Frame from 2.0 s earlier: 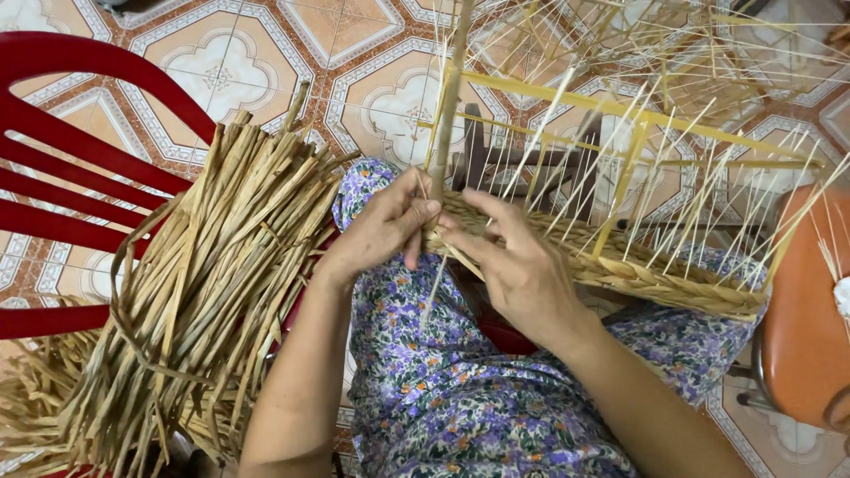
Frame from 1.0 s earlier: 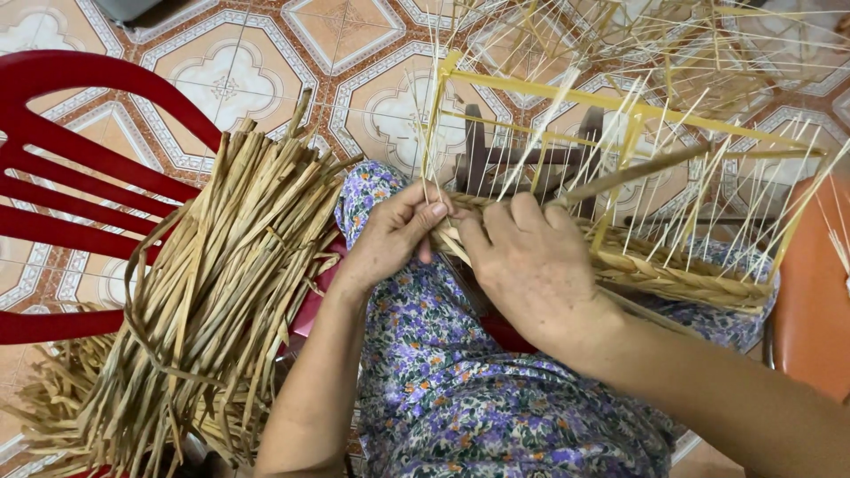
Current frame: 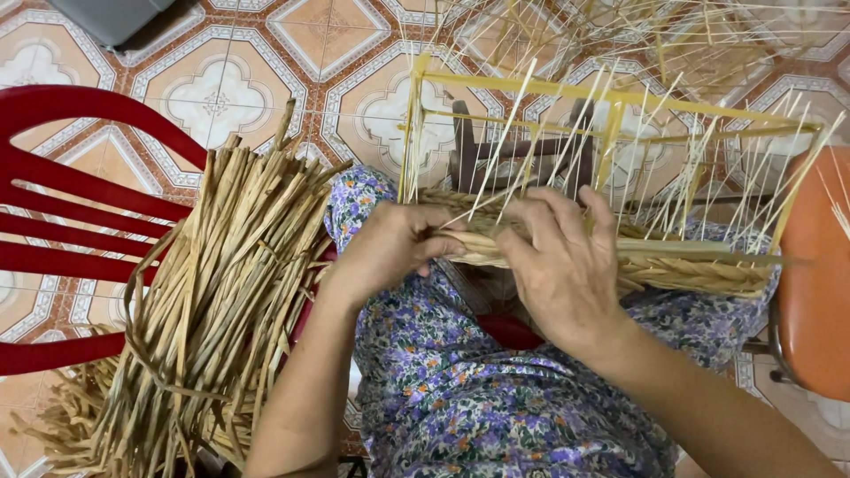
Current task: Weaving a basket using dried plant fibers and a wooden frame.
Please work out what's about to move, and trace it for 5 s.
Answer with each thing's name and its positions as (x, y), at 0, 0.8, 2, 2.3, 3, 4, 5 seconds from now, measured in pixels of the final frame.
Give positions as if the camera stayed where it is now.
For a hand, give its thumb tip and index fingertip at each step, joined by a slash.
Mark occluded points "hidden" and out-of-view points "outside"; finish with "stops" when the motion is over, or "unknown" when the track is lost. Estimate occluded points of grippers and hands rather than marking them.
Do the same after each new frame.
partly woven basket with yellow frame: (598, 193) (598, 193) (601, 194) (604, 194) (603, 197) (613, 200) (602, 196)
left hand: (459, 244)/(466, 224) (459, 221)/(464, 222) (473, 248)/(484, 233) (474, 236)/(473, 235) (491, 241)/(503, 228) (519, 255)/(515, 245) (510, 244)/(509, 240)
right hand: (505, 247)/(499, 237) (479, 276)/(459, 260) (509, 295)/(503, 277) (531, 249)/(522, 214) (533, 258)/(538, 236) (545, 265)/(533, 248) (545, 278)/(552, 235)

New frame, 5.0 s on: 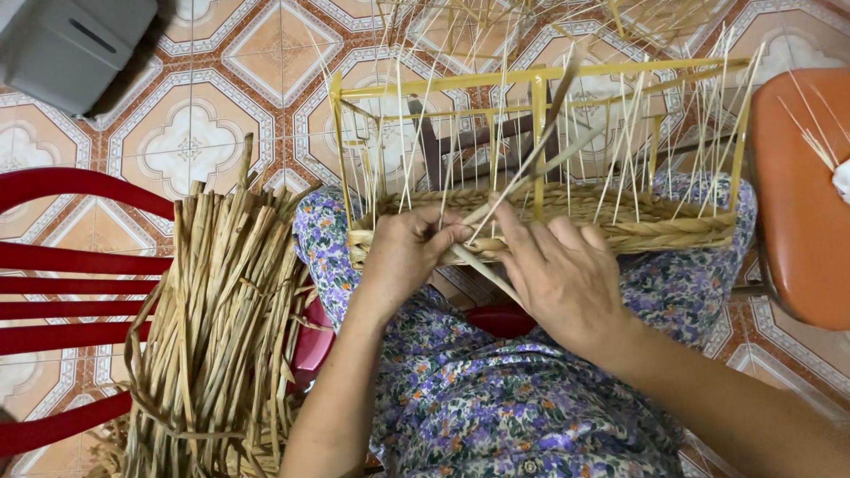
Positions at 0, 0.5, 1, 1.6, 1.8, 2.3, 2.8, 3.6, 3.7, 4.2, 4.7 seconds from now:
left hand: (463, 232)/(462, 228) (471, 241)/(479, 232) (440, 227)/(431, 215) (483, 242)/(476, 233) (473, 235)/(470, 231) (486, 230)/(493, 219) (450, 230)/(447, 205) (387, 272)/(373, 245) (321, 268)/(312, 249) (194, 326)/(177, 330) (211, 316)/(223, 308)
right hand: (503, 258)/(495, 216) (505, 251)/(507, 216) (530, 247)/(509, 237) (521, 236)/(507, 224) (520, 232)/(499, 200) (525, 235)/(534, 206) (532, 243)/(553, 231) (562, 229)/(566, 231) (565, 229)/(570, 232) (566, 225)/(572, 224) (571, 234)/(572, 223)

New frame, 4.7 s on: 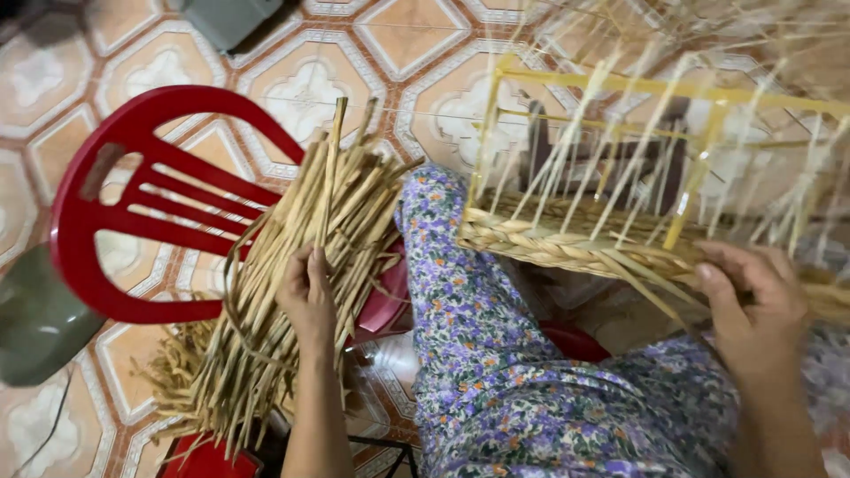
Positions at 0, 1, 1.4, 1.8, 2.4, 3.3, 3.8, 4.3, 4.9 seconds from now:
partly woven basket with yellow frame: (677, 186) (689, 192) (692, 192) (689, 189) (703, 192) (684, 196) (689, 188) (691, 193) (694, 194)
long dried fiber strand: (328, 193) outside (847, 326) (837, 320) outside outside outside outside outside
left hand: (314, 254)/(323, 250) (605, 254)/(606, 236) (599, 260)/(596, 258) (597, 280)/(594, 272) (628, 262)/(641, 233) (617, 239)/(614, 238) (634, 244)/(645, 236) (645, 241)/(641, 229) (661, 266)/(637, 261)
right hand: (700, 267)/(705, 257) outside (659, 275)/(664, 266) (613, 271)/(624, 246) (661, 309)/(669, 278) (688, 264)/(659, 237) (680, 261)/(677, 254) (667, 308)/(689, 279) (689, 258)/(695, 228)

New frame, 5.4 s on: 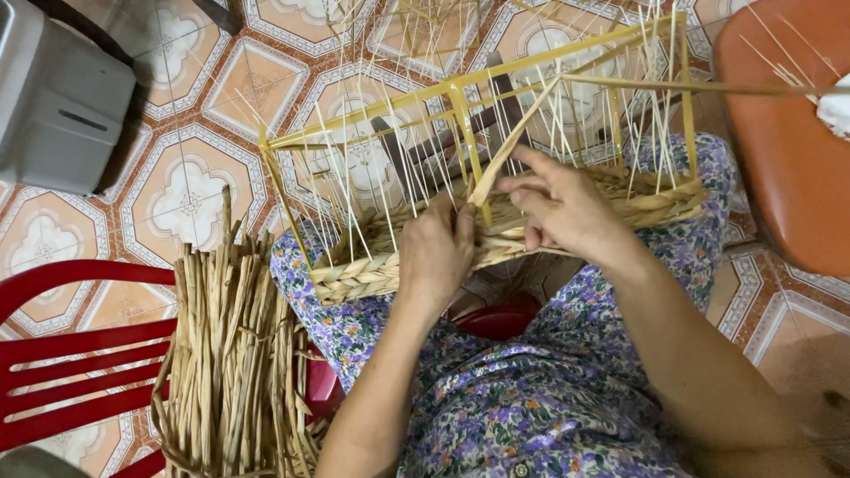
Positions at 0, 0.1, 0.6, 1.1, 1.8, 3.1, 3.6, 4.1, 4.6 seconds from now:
partly woven basket with yellow frame: (485, 166) (480, 163) (472, 171) (483, 173) (476, 168) (475, 175) (473, 177) stops
long dried fiber strand: (558, 80) (554, 76) (432, 111) (427, 132) (428, 121) (676, 214) (694, 252) (706, 274) (708, 311)
left hand: (466, 209)/(465, 220) (465, 212)/(460, 223) (462, 214)/(461, 219) (456, 229)/(466, 209) (467, 254)/(461, 226) (494, 243)/(489, 241) (494, 244)/(497, 239) (485, 208)/(487, 209) (516, 226)/(517, 220)
right hand: (518, 194)/(513, 153) (513, 196)/(507, 166) (490, 198)/(488, 170) (515, 222)/(509, 219) (533, 213)/(524, 205) (588, 244)/(571, 210) (546, 214)/(520, 182) (537, 222)/(513, 222) (541, 221)/(531, 215)

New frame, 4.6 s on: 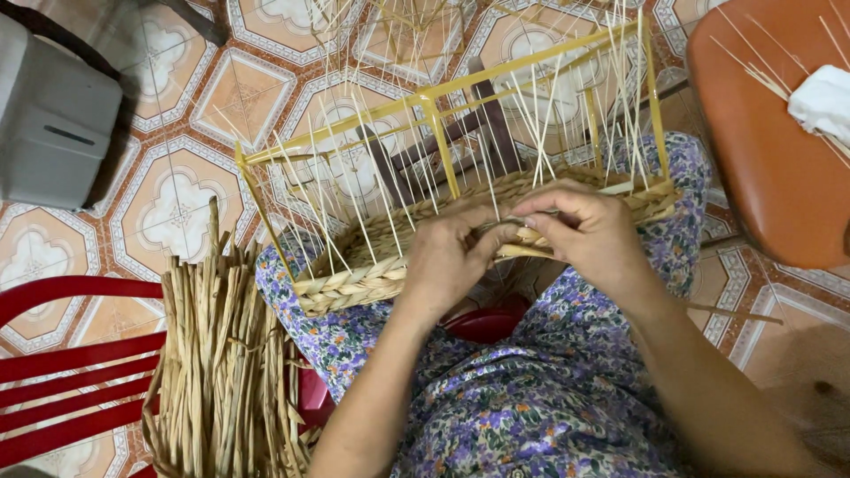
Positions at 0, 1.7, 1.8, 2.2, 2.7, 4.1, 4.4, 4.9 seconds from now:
partly woven basket with yellow frame: (456, 175) hidden (463, 172) (441, 191) (459, 173) (464, 171) (469, 177) (461, 177)
long dried fiber strand: (697, 307) (589, 259) (589, 259) (589, 259) (623, 275) (687, 309) (718, 213) (638, 284)
long dried fiber strand: hidden (165, 281) (139, 278) (535, 296) hidden (687, 192) (738, 202) (650, 95)
left hand: (505, 226)/(506, 220) (190, 288)/(188, 283) (163, 281)/(159, 278) (491, 317)/(491, 297) (486, 235)/(479, 219) (484, 224)/(483, 209) (520, 237)/(519, 230) (498, 227)/(498, 225)

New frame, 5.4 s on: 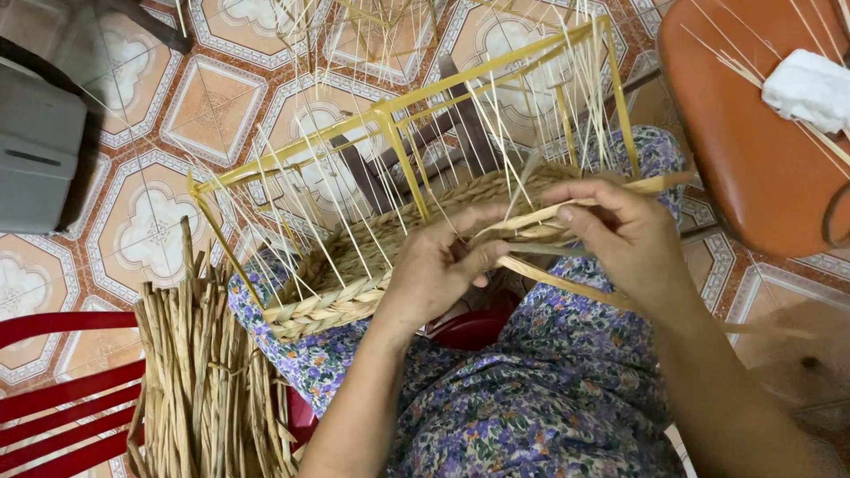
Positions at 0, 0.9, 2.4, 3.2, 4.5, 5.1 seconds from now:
long dried fiber strand: (598, 295) (570, 284) (585, 302) (592, 252) (614, 263) (714, 224)
long dried fiber strand: (591, 202) (608, 205) (701, 148) (590, 230) (731, 181) (751, 232)
left hand: (494, 244)/(504, 227) (482, 245)/(473, 214) (509, 233)/(519, 219) (531, 254)/(533, 217) (519, 217)/(522, 206) (556, 246)/(551, 197)
right hand: (561, 219)/(545, 202) (575, 303)/(543, 260) (547, 222)/(534, 215) (619, 280)/(601, 257) (640, 206)/(633, 195) (584, 245)/(568, 223)

